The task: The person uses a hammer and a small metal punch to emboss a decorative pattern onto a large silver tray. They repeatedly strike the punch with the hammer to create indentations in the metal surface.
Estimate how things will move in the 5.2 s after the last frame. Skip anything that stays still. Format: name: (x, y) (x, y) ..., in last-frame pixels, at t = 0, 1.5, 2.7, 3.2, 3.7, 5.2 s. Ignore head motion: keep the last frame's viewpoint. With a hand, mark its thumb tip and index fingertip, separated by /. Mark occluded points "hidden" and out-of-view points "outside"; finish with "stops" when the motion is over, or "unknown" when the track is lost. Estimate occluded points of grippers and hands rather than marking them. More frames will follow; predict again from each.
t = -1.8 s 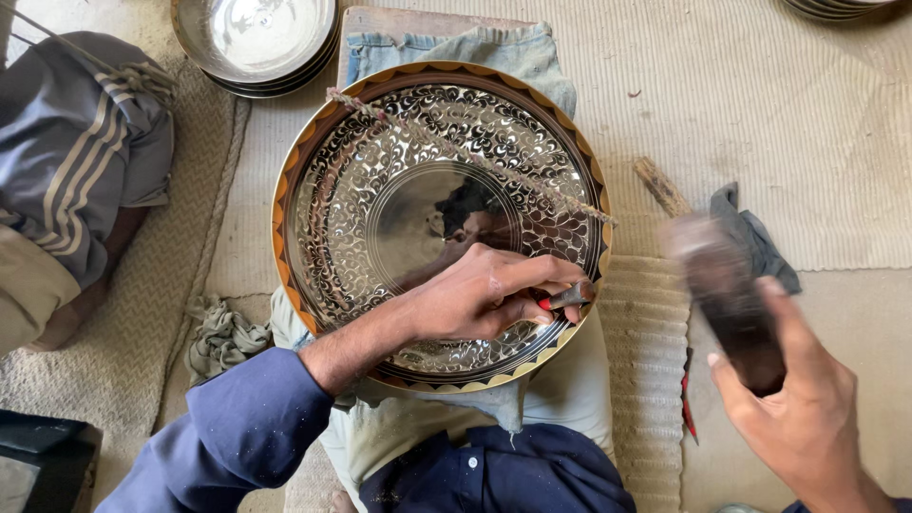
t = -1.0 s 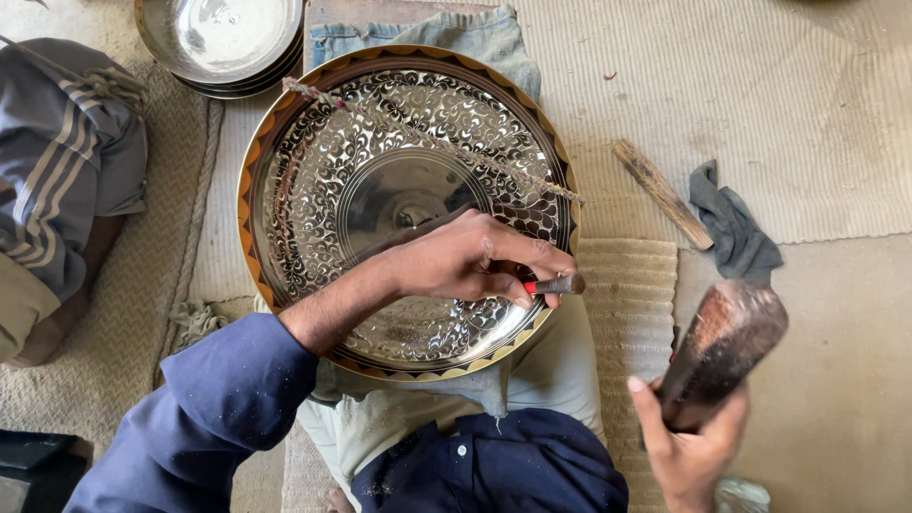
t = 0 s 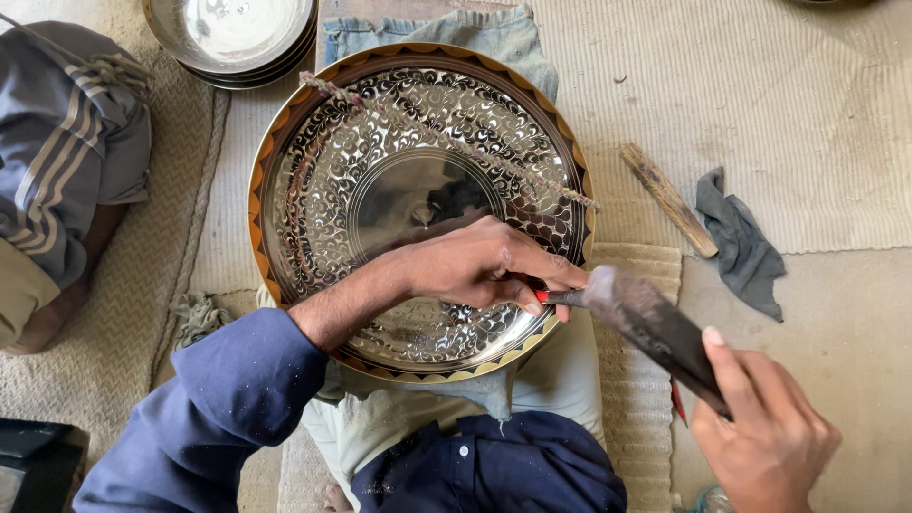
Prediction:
dark wooden mallet: (673, 342) (676, 333) (665, 283) (667, 278) (660, 273) (774, 391)
small metal punch with red band: (563, 298) (569, 292) (545, 265) (550, 264) (548, 266) (549, 313)
left hand: (541, 310)/(598, 282) (549, 309)/(595, 278) (532, 282)/(560, 240) (533, 284)/(562, 247) (528, 287)/(560, 248) (522, 330)/(568, 297)
right hand: (705, 382)/(739, 333) (704, 371)/(744, 332) (690, 312)/(691, 243) (692, 316)/(707, 238) (696, 318)/(686, 238) (678, 397)/(776, 378)

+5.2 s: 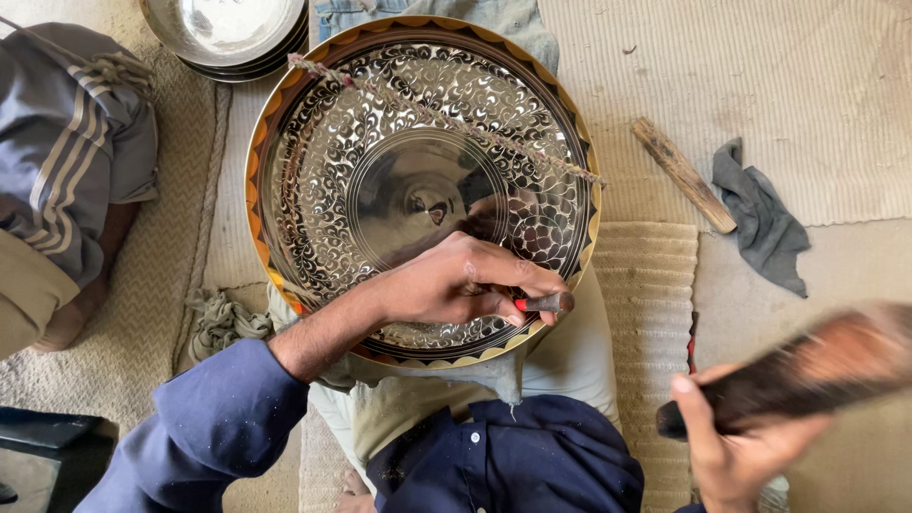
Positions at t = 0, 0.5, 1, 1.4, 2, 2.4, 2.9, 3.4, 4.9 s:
dark wooden mallet: (791, 375) (647, 341) (688, 322) (666, 303) (684, 297) (686, 302) (673, 320) (663, 301) (660, 231)
small metal punch with red band: (544, 304) (541, 306) (544, 290) (545, 291) (546, 292) (545, 294) (543, 299) (531, 281) (533, 267)
left hand: (518, 320)/(563, 287) (517, 323)/(569, 292) (526, 319)/(558, 270) (526, 320)/(558, 268) (527, 320)/(561, 272) (526, 322)/(563, 276) (525, 323)/(559, 282) (528, 306)/(552, 264) (526, 296)/(535, 244)
right hand: (688, 382)/(794, 361) (669, 369)/(701, 326) (674, 358)/(717, 306) (694, 346)/(723, 276) (695, 346)/(725, 266) (695, 349)/(732, 269) (694, 342)/(720, 278) (644, 341)/(675, 299) (674, 297)/(690, 198)

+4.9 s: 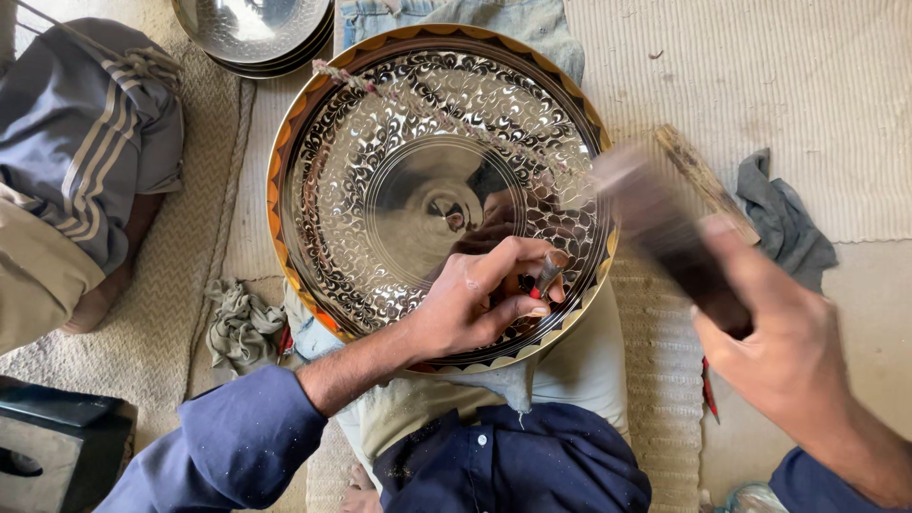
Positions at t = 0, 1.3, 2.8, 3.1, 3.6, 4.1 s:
dark wooden mallet: (680, 245) (659, 268) (749, 325) (741, 267) (671, 144) (640, 272)
small metal punch with red band: (546, 276) (543, 284) (435, 260) (371, 306) (379, 301) (329, 234)
left hand: (537, 305)/(550, 253) (539, 308)/(552, 259) (450, 277)/(417, 223) (401, 315)/(349, 283) (401, 303)/(360, 289) (344, 240)/(318, 216)
right hand: (691, 313)/(714, 214) (709, 322)/(693, 228) (639, 330)/(703, 285) (631, 307)/(652, 281) (618, 238)/(660, 228) (556, 342)/(581, 325)

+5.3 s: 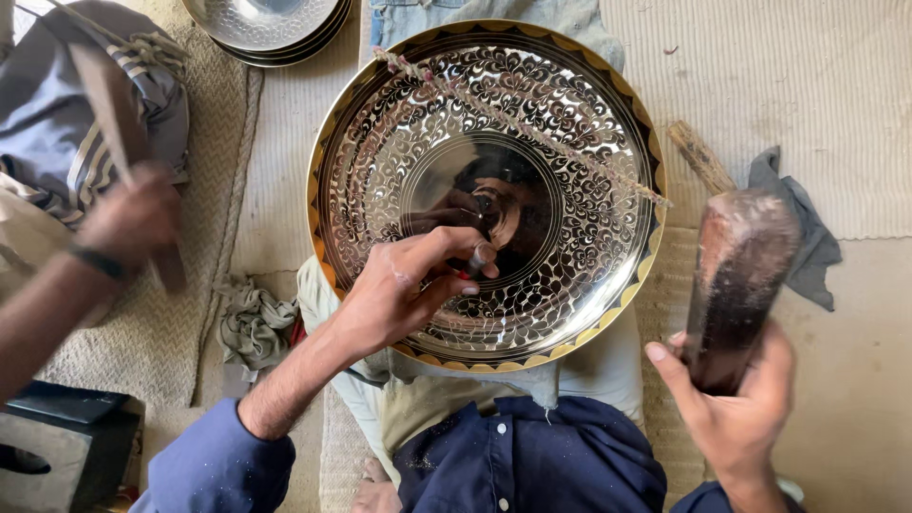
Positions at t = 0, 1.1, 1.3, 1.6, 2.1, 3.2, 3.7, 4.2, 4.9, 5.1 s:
dark wooden mallet: (734, 296) (748, 245) (644, 257) (613, 278) (627, 255) (704, 309) (817, 365) (621, 284) (670, 254) (676, 251)
small metal punch with red band: (476, 262) (482, 263) (483, 262) (481, 264) (484, 263) (524, 257) (527, 265) (522, 268) (529, 271) (529, 271)
left hand: (469, 282)/(482, 243) (477, 289)/(491, 245) (476, 287)/(491, 244) (467, 279)/(495, 239) (473, 282)/(492, 247) (515, 281)/(530, 238) (514, 287)/(534, 242) (511, 288)/(535, 251) stops
right hand: (664, 353)/(736, 309) (667, 313)/(700, 281) (653, 317)/(694, 241) (674, 316)/(637, 245) (670, 308)/(684, 227) (629, 343)/(680, 321) (694, 345)/(766, 321) (670, 325)/(688, 258) (683, 324)/(689, 249) (681, 326)/(691, 246)

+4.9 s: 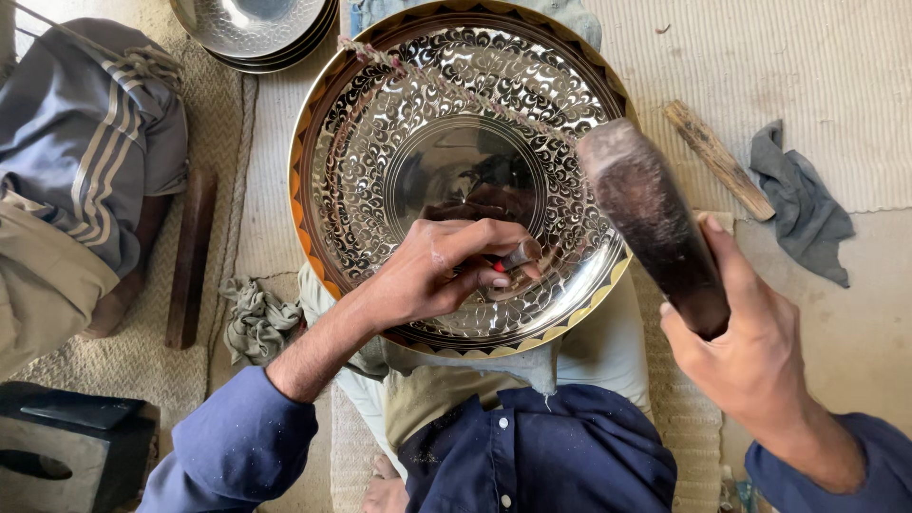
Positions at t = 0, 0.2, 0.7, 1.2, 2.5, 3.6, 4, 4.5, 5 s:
dark wooden mallet: (658, 232) (664, 228) (633, 254) (613, 252) (630, 257) (638, 278) (637, 249) (625, 262) (626, 274)
small metal punch with red band: (514, 258) (514, 258) (517, 258) (497, 241) (505, 260) (498, 262) (505, 255) (483, 255) (482, 261)
left hand: (501, 279)/(521, 237) (497, 278)/(521, 236) (498, 277)/(521, 232) (496, 268)/(507, 224) (484, 277)/(515, 245) (491, 281)/(516, 248) (494, 276)/(505, 238) (480, 274)/(488, 233) (484, 277)/(492, 238)
right hand: (678, 304)/(675, 225) (676, 307)/(677, 222) (697, 298)/(676, 224) (699, 307)/(669, 240) (676, 305)/(675, 232) (692, 315)/(658, 242) (684, 296)/(687, 228) (694, 299)/(665, 234) (673, 292)/(652, 232)

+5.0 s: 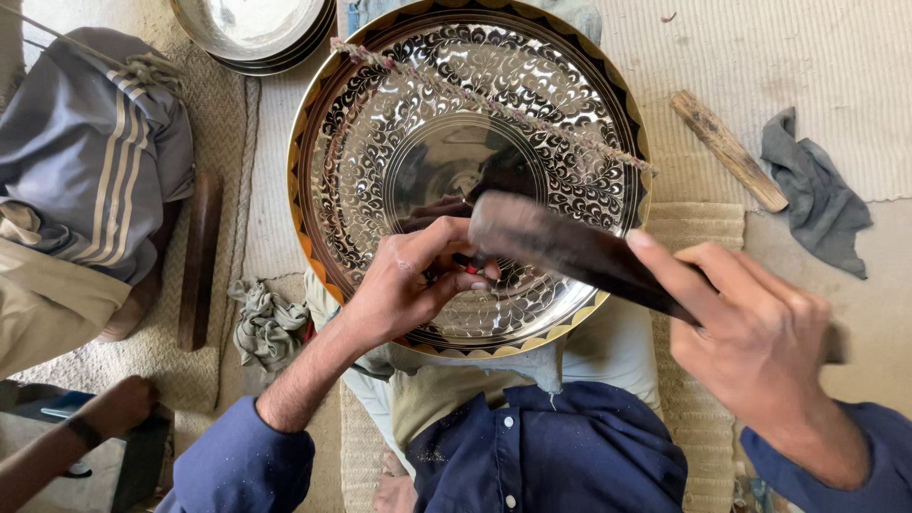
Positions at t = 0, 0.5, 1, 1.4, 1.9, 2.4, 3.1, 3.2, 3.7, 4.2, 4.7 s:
dark wooden mallet: (627, 271) (628, 233) (623, 271) (621, 269) (629, 234) (632, 266) (620, 263) (620, 250) (601, 263) (599, 228) (606, 256)
small metal punch with red band: (479, 261) (481, 255) (480, 266) (480, 268) (485, 263) (475, 259) (461, 268) (457, 261) (461, 266) stops
left hand: (482, 276)/(488, 237) (474, 278)/(489, 236) (476, 282)/(492, 243) (476, 285)/(489, 250) (470, 285)/(490, 250) (475, 277)/(488, 234) (460, 288)/(465, 250) (461, 285)/(459, 245) (461, 287)/(466, 243) stops
right hand: (678, 287)/(652, 227) (668, 298)/(648, 222) (671, 288)/(640, 226) (676, 294)/(645, 224) (675, 296)/(663, 222) (688, 293)/(652, 224) (668, 294)/(663, 221) (667, 288)/(703, 208) (665, 291)/(603, 223) (659, 288)/(626, 204) (671, 285)/(614, 217)

